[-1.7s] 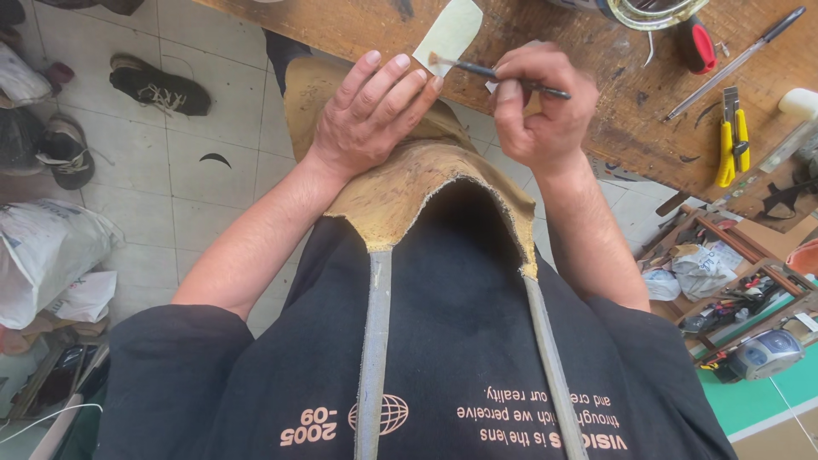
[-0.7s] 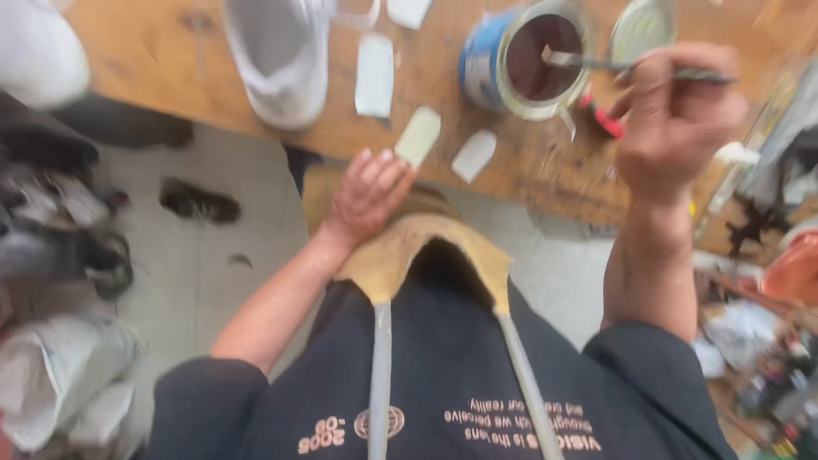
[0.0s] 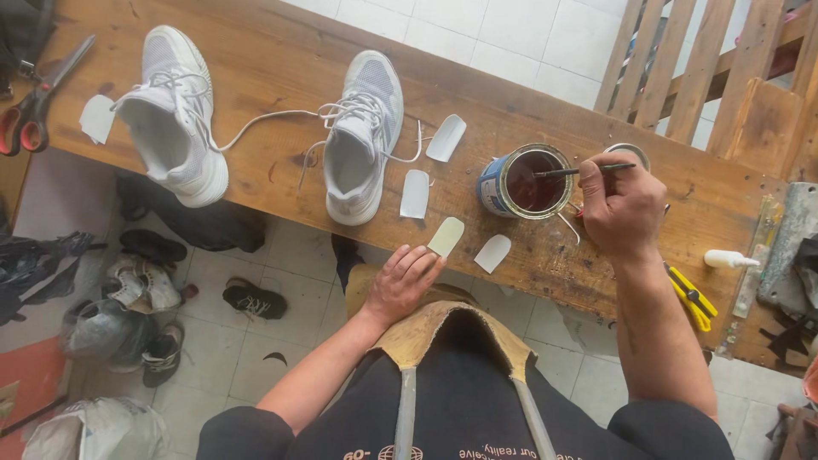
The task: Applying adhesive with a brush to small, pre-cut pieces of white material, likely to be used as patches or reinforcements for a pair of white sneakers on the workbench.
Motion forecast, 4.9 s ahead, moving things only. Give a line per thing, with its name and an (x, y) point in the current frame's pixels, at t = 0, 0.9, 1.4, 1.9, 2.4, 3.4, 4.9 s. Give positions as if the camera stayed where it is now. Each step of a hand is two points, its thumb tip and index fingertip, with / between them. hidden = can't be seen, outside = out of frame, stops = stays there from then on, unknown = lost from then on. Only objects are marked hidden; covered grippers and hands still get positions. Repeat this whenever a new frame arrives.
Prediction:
thin black glue brush: (582, 170) (574, 175) (539, 225) (506, 273) (485, 258) (485, 266) (473, 255)
right hand: (590, 157)/(591, 166) (582, 164)/(586, 175) (665, 193)/(652, 207) (519, 288)/(512, 279) (496, 259)/(493, 257) (493, 267)/(489, 266) (474, 259)/(471, 257)

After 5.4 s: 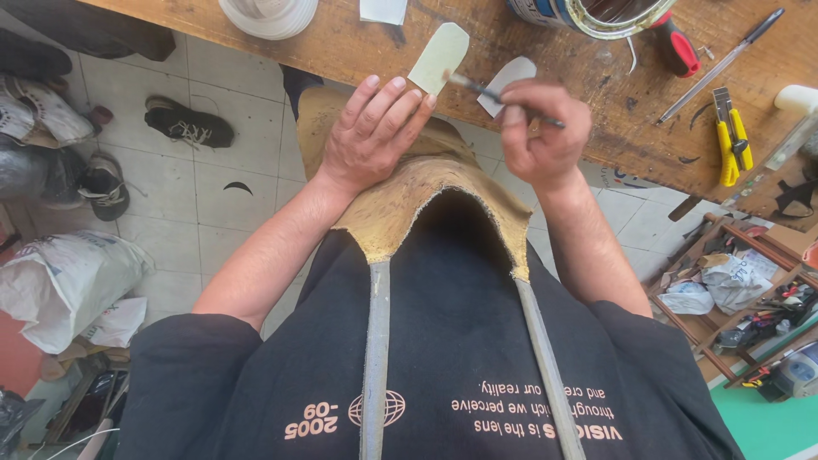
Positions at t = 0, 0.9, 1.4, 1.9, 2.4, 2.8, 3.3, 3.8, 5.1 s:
thin black glue brush: (504, 100) (528, 73) (619, 138) (599, 112) stops
white rounded patch: (509, 79) (509, 79) (509, 79) (517, 90) (509, 130) (459, 105) (450, 67) (445, 63) (459, 116)
left hand: (408, 121)/(431, 99) (409, 123)/(433, 99) (422, 121)/(442, 106) (486, 123)/(522, 106) (501, 161)/(514, 152) (440, 117)/(437, 110) (434, 77)/(425, 79) (431, 79)/(414, 83) (451, 116)/(453, 96)
right hand: (519, 100)/(514, 94) (544, 88)/(538, 78) (644, 105)/(636, 129) (606, 90)/(628, 118) (517, 143)/(500, 135) (472, 104)/(473, 116) (468, 63)/(476, 80) (462, 63)/(475, 79) (475, 115)/(470, 95)

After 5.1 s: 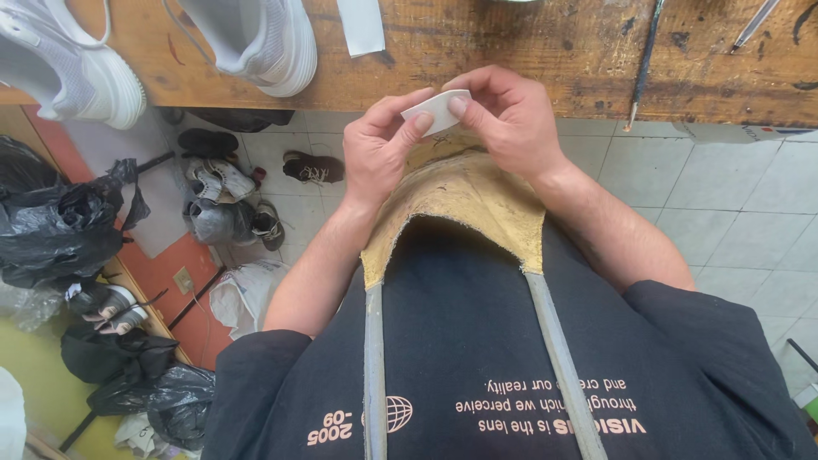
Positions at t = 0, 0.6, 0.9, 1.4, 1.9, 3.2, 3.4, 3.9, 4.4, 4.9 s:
white rounded patch: (437, 111) (446, 113) (444, 116) (441, 115) (431, 106) (240, 148) (221, 136) (211, 154) (205, 149) (212, 140)
left hand: (425, 115)/(430, 95) (440, 117)/(437, 104) (444, 116)/(440, 105) (438, 115)/(433, 106) (434, 123)/(429, 126) (224, 165)/(229, 147) (218, 163)/(224, 147) (185, 172)/(183, 143) (195, 160)/(188, 140) (203, 143)/(196, 131)
right hand: (449, 107)/(446, 89) (460, 101)/(459, 93) (450, 104)/(453, 100) (448, 105)/(451, 102) (434, 99)/(433, 95) (249, 143)/(246, 129) (216, 152)/(215, 115) (235, 160)/(233, 151) (234, 161)/(229, 155) (222, 146)/(224, 128)

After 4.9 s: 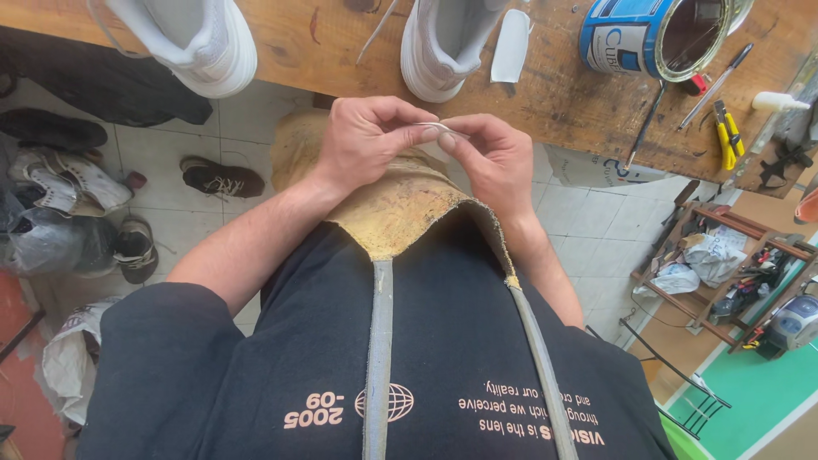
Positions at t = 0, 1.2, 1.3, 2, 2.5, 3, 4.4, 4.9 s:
white rounded patch: (432, 129) (433, 118) (431, 116) (428, 121) (431, 125) (427, 124) (543, 62) (539, 71)
left hand: (439, 131)/(434, 117) (424, 115)/(420, 93) (427, 125)/(422, 94) (429, 119)/(420, 110) (423, 121)/(421, 107) (430, 133)/(427, 102) (343, 107)/(351, 107) unknown
right hand: (437, 136)/(444, 119) (430, 129)/(438, 124) (433, 133)/(437, 132) (429, 130)/(436, 125) (429, 133)/(437, 122) (441, 130)/(448, 125) (524, 85)/(556, 68) (544, 120)/(569, 102)

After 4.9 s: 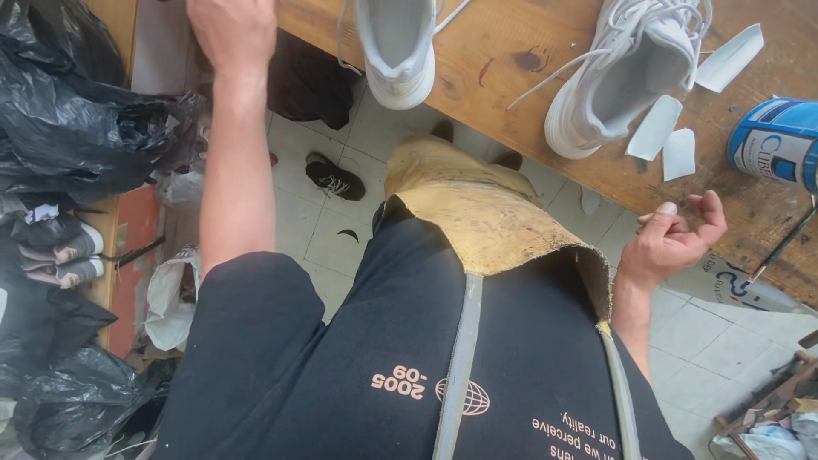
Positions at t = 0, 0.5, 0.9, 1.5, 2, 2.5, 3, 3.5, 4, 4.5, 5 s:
white rounded patch: hidden hidden (358, 54) (609, 198) (679, 236) (706, 256) (711, 270) (714, 267) (724, 265) (720, 260) (754, 249)
white patch with ragged edge: hidden hidden hidden (592, 178) (666, 209) hidden hidden hidden hidden hidden (713, 239)
right hand: (671, 205)/(703, 195) (660, 220)/(689, 210) (649, 215)/(665, 203) (619, 194)/(620, 183) (693, 233)/(695, 231) (718, 254)/(730, 257) (722, 267)/(723, 266) (720, 264)/(722, 263) (725, 260)/(728, 260) (731, 259)/(731, 258) (766, 250)/(768, 252)

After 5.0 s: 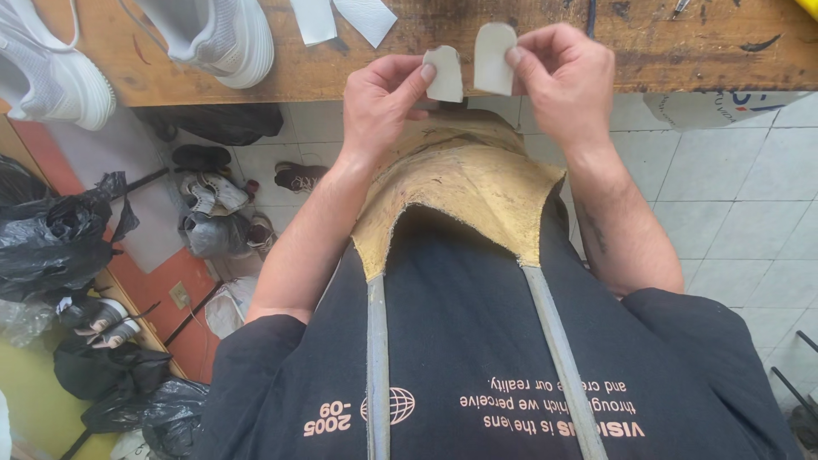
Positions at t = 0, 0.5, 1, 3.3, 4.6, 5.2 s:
thin black glue brush: (591, 18) (589, 14) (587, 9) hidden (448, 18) (440, 22)
white rounded patch: (495, 59) (505, 35) (492, 7) stops
white patch with ragged edge: (444, 74) (438, 64) (429, 60) (410, 33) stops
left hand: (433, 70)/(433, 65) (426, 54)/(422, 62) (428, 100)/(427, 93) (407, 99)/(431, 71) (397, 100)/(422, 69) (398, 95)/(422, 68)
right hand: (507, 51)/(511, 53) (525, 28)/(540, 25) (592, 26)/(604, 34) outside (454, 21)/(453, 18) (447, 26)/(446, 22)

